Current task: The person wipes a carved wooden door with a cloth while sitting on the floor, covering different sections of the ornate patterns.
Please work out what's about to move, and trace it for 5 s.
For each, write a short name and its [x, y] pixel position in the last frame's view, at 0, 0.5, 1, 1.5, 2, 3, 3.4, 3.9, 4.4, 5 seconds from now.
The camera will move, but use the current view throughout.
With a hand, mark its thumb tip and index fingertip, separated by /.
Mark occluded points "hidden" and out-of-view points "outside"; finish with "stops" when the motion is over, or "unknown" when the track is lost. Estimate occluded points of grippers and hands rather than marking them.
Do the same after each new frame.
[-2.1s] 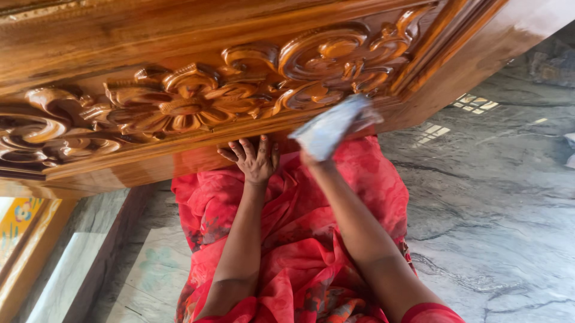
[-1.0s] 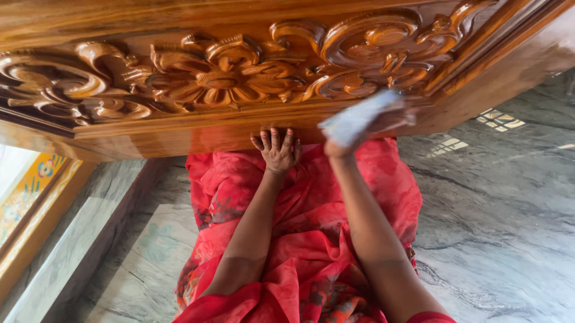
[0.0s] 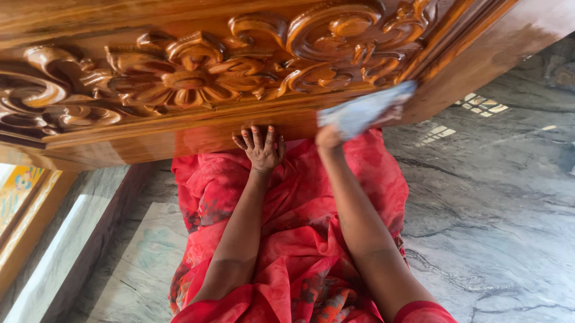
light blue cloth: [367, 109] [328, 114] [423, 110] [304, 119] [372, 106] [359, 100] [247, 112] [188, 129] [344, 102] [232, 119]
left hand: [281, 137]/[271, 125] [280, 138]/[272, 125] [283, 135]/[276, 124] [279, 137]/[271, 121] [285, 134]/[277, 123] [368, 136]/[371, 110] [266, 112]/[235, 107] [230, 122]/[173, 125] [353, 128]/[366, 104] [264, 132]/[242, 110]
right hand: [338, 118]/[356, 101] [308, 122]/[341, 101] [402, 112]/[407, 104] [283, 128]/[291, 107] [354, 111]/[381, 104] [379, 108]/[403, 103] [383, 94]/[418, 80] [365, 95]/[402, 79] [332, 99]/[367, 96] [354, 102]/[389, 88]

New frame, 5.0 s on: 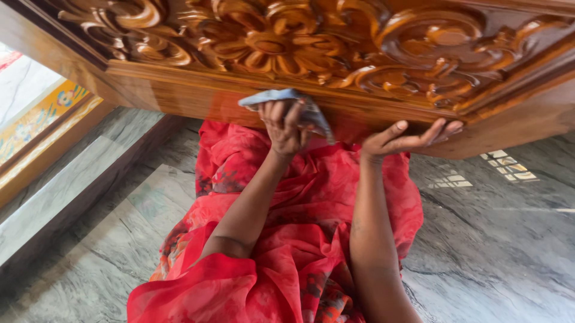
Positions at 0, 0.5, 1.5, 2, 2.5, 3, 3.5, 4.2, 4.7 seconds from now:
light blue cloth: [287, 106] [233, 106] [354, 114] [168, 123] [235, 119] [358, 129] [202, 112] [268, 117] [352, 124]
left hand: [311, 127]/[299, 101] [271, 110]/[227, 98] [362, 135]/[382, 124] [213, 123]/[175, 115] [291, 139]/[250, 115] [368, 147]/[388, 139] [227, 121]/[225, 116] [301, 128]/[294, 125] [363, 143]/[378, 134]
right hand: [407, 124]/[445, 122] [409, 125]/[448, 120] [412, 128]/[453, 127] [419, 138]/[459, 133] [416, 138]/[458, 136] [391, 122]/[441, 137] [433, 138]/[474, 135] [423, 140]/[465, 140] [397, 137]/[437, 135]

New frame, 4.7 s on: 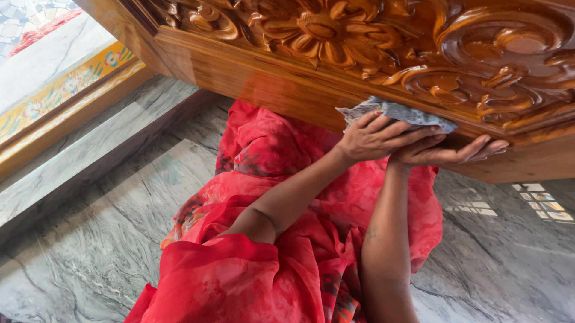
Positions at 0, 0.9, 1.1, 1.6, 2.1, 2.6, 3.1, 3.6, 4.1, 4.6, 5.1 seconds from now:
light blue cloth: [400, 115] [230, 70] [311, 86] [417, 118] [328, 86] [175, 64] [360, 106] [305, 98] [199, 77] [350, 120] [399, 120]
left hand: [406, 136]/[427, 128] [259, 82]/[222, 65] [349, 106]/[325, 79] [430, 141]/[447, 128] [360, 111]/[357, 92] [196, 67]/[143, 52] [401, 132]/[353, 96] [326, 105]/[280, 86] [195, 75]/[163, 71] [376, 148]/[367, 115] [379, 147]/[403, 141]
right hand: [444, 134]/[488, 139] [457, 135]/[499, 138] [457, 136]/[503, 144] [455, 143]/[490, 147] [468, 146]/[513, 149] [469, 148]/[511, 151] [463, 142]/[508, 145] [464, 150]/[511, 152] [486, 158]/[527, 163] [448, 146]/[495, 149] [404, 141]/[411, 134]

